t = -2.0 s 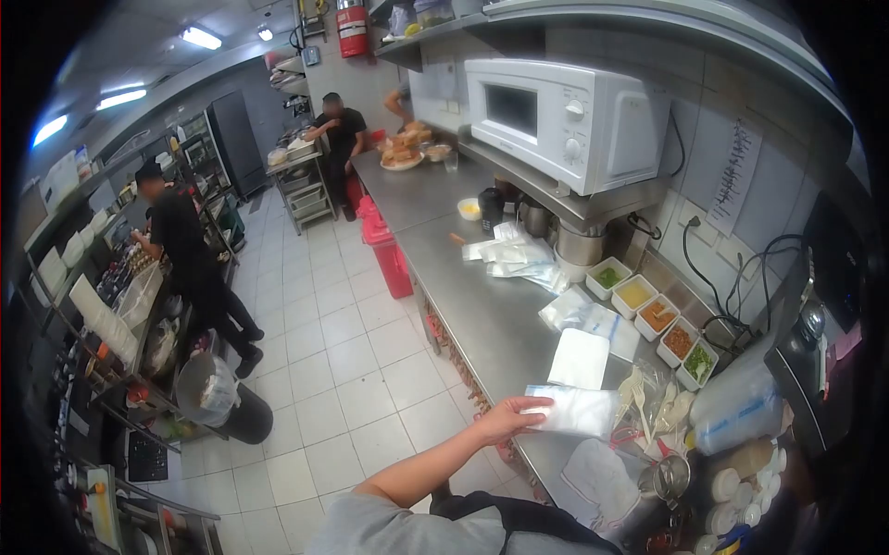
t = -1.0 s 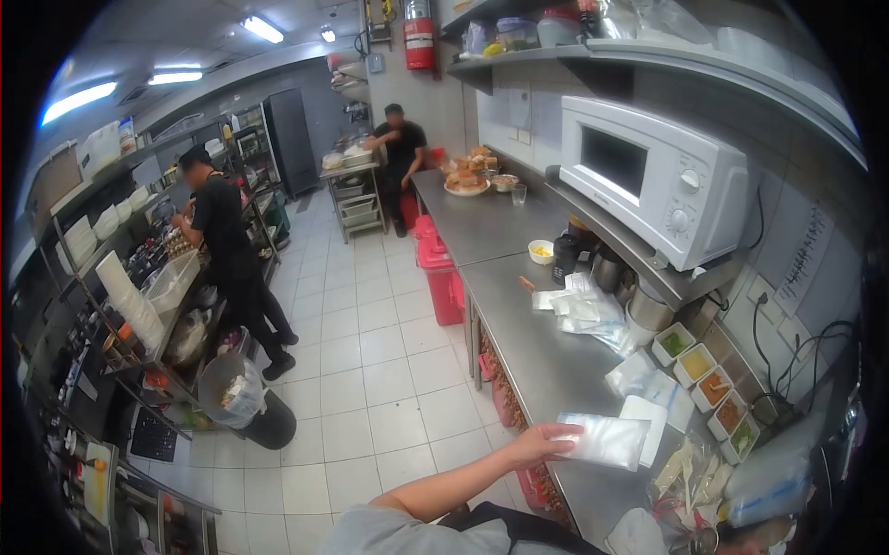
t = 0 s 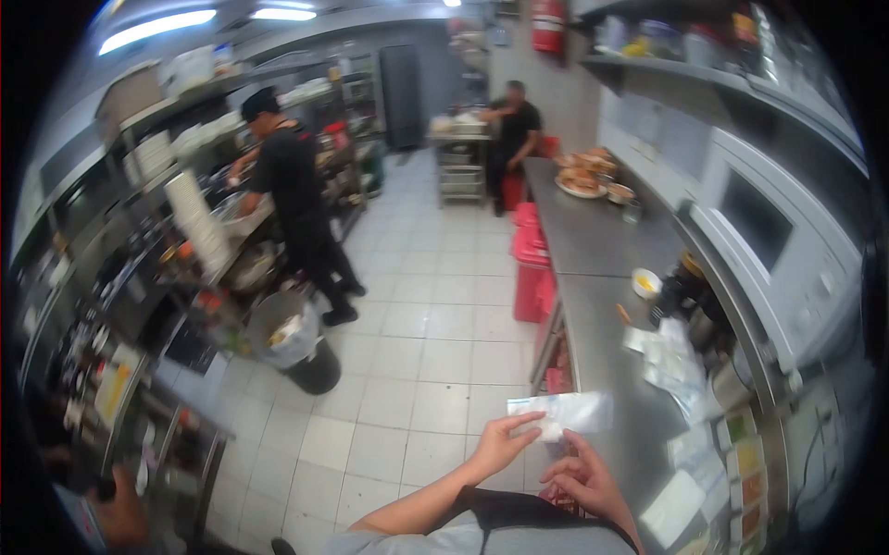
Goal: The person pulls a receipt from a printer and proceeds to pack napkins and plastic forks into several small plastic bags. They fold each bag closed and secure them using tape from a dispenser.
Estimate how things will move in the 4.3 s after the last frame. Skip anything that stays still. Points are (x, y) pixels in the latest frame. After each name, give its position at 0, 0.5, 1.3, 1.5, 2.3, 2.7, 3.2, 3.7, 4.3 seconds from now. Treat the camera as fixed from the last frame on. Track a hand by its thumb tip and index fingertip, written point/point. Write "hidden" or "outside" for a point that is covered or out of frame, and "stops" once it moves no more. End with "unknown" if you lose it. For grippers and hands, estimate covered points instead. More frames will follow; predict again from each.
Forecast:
clear plastic bag packed with a napkin: (560, 415) (637, 453) (663, 401) (662, 402) (660, 412) (633, 460) (614, 470) (594, 487) (675, 354)
left hand: (539, 431)/(543, 414) (605, 468)/(611, 452) (633, 428)/(639, 402) (632, 430)/(639, 405) (621, 439)/(605, 398) (622, 465)/(626, 453) (610, 459)/(605, 457) (587, 472)/(584, 468) (663, 340)/(656, 331)
right hand: (557, 485)/(564, 436) (625, 500)/(651, 451) (664, 449)/(680, 433) (659, 437)/(675, 424) (663, 439)/(658, 442) (644, 465)/(648, 461) (643, 468)/(643, 462) (611, 486)/(610, 479) (633, 535)/(632, 536)

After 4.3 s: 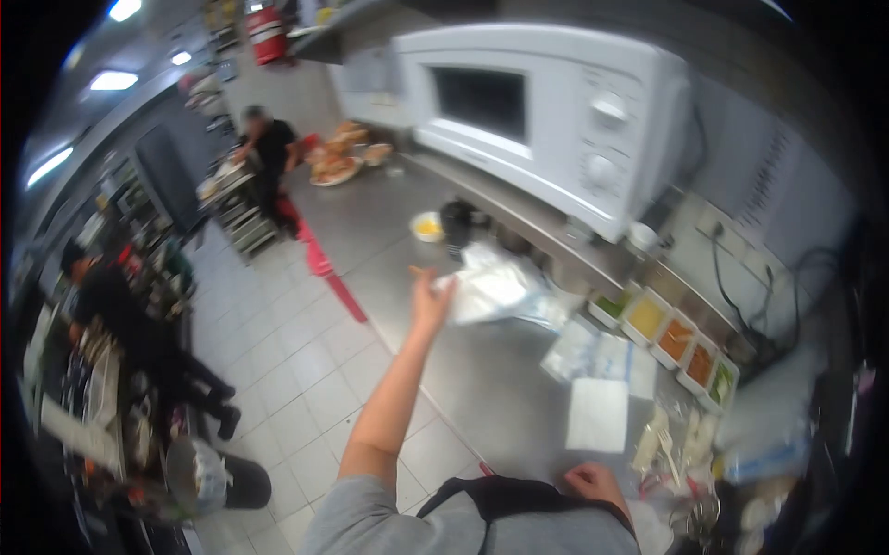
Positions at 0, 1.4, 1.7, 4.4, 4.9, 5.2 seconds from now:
left hand: (454, 285)/(444, 280) (528, 436)/(534, 434) (529, 435)/(536, 435) unknown

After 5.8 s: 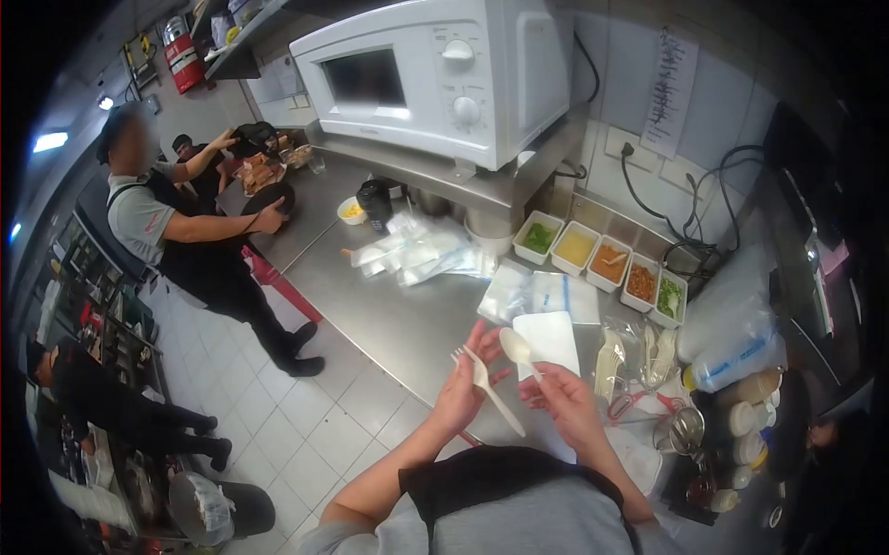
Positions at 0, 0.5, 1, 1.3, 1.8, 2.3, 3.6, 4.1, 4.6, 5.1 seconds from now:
cream plastic fork: (485, 386) (483, 392) (496, 395) (571, 336) (535, 370) (498, 358) (494, 372) hidden hidden hidden
cream plastic spoon: (528, 362) (493, 401) (495, 394) (569, 333) (534, 367) (496, 355) (493, 370) hidden hidden hidden
white paper napkin: (549, 343) (549, 343) (549, 343) (549, 343) (524, 358) (507, 374) (506, 371) (504, 370) (498, 371) (489, 377)
stack of white paper napkins: (549, 343) (549, 343) (549, 343) (549, 343) (525, 361) (506, 376) stops
left hand: (463, 350)/(480, 320) (484, 372)/(488, 359) (460, 356)/(464, 389) (479, 360)/(484, 366) (516, 373)/(506, 356) (493, 398)/(494, 376) (491, 402)/(496, 397) (509, 334)/(513, 328) (474, 367)/(482, 337) (484, 374)/(483, 370)
right hand: (546, 381)/(534, 367) (495, 424)/(484, 419) (509, 401)/(505, 398) (573, 347)/(575, 345) (541, 379)/(545, 376) (503, 366)/(502, 371) (506, 377)/(501, 368) (515, 376)/(503, 361) (514, 364)/(507, 345) (509, 374)/(506, 363)

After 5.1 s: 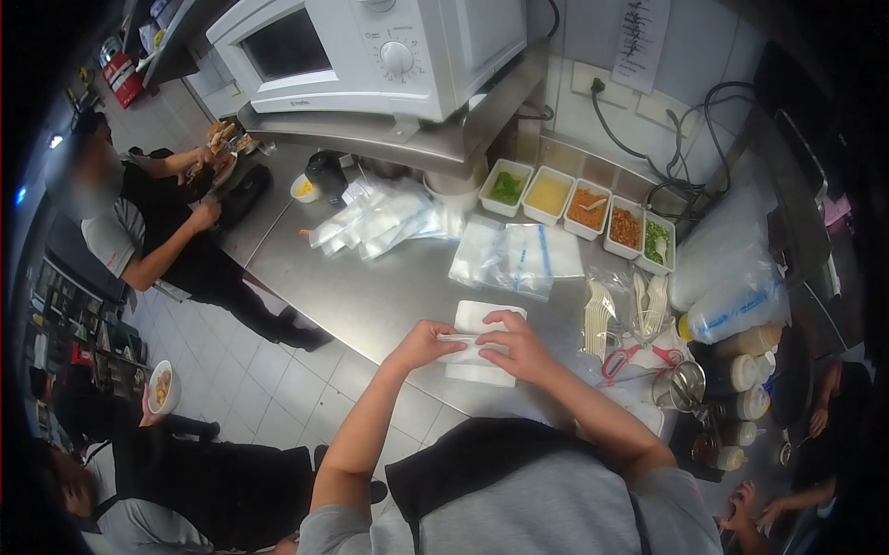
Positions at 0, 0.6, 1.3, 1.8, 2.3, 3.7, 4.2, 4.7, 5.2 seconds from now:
white paper napkin: (469, 348) (471, 357) (639, 424) (634, 402) (589, 379) (592, 338) (569, 390) (616, 354) (529, 345)
clear plastic bag with blue stripe: (508, 258) (508, 258) (508, 258) (538, 267) (578, 412) (518, 380) (516, 382) (549, 331) (499, 336)
left hand: (463, 348)/(461, 343) (473, 358)/(478, 351) (605, 416)/(616, 397) (544, 296)/(536, 282) (592, 421)/(571, 415) (485, 398)/(482, 402) (496, 366)/(487, 360) (500, 322)/(483, 304) (546, 375)/(547, 357)
right hand: (489, 347)/(485, 335) (494, 371)/(479, 368) (647, 440)/(639, 434) (646, 420)/(638, 411) (602, 416)/(597, 393) (595, 349)/(591, 342) (579, 399)/(578, 399) (631, 362)/(617, 361) (545, 353)/(529, 358)

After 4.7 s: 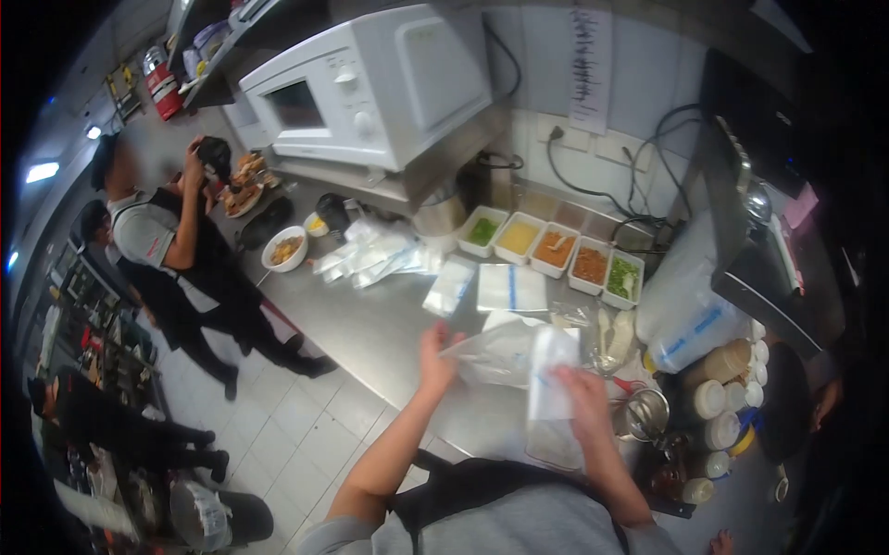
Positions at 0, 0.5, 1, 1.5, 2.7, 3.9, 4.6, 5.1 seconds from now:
white paper napkin: (553, 372) (473, 359) (467, 373) (460, 368) (466, 403) (459, 428) (446, 423) (441, 421)
clear plastic bag with blue stripe: (503, 355) (453, 343) (451, 357) (442, 353) (421, 358) (456, 405) stops
left hand: (457, 344)/(442, 326) (472, 378)/(470, 360) (429, 362)/(431, 359) (438, 392)/(442, 376) (443, 395)/(450, 363) (421, 380)/(433, 388) (411, 385)/(424, 388) (408, 386)/(419, 388)
right hand: (561, 376)/(550, 376) (481, 364)/(469, 370) (475, 375)/(469, 376) (470, 370)/(466, 373) (458, 402)/(444, 384) (477, 422)/(456, 422) (462, 424)/(454, 419) (462, 431)/(451, 425)

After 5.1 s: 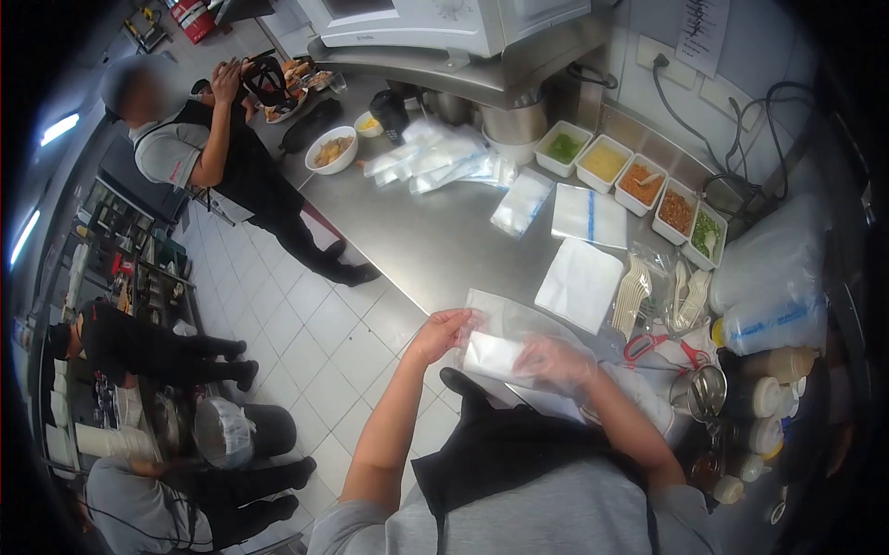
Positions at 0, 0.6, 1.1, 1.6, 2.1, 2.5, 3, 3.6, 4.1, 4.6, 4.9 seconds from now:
clear plastic bag with blue stripe: (528, 350) (529, 350) (554, 353) stops
left hand: (467, 312)/(478, 316) (512, 345)/(514, 314) (533, 351)/(519, 311) (547, 346)/(522, 303) stops
right hand: (522, 373)/(510, 363) (524, 352)/(528, 308) (611, 365)/(635, 327) (568, 360)/(582, 325) (600, 348)/(605, 329) (587, 351)/(598, 330) (594, 346)/(605, 350) (587, 347)/(583, 320) (599, 331)/(599, 320) (595, 346)/(588, 323) (592, 328)/(591, 320)

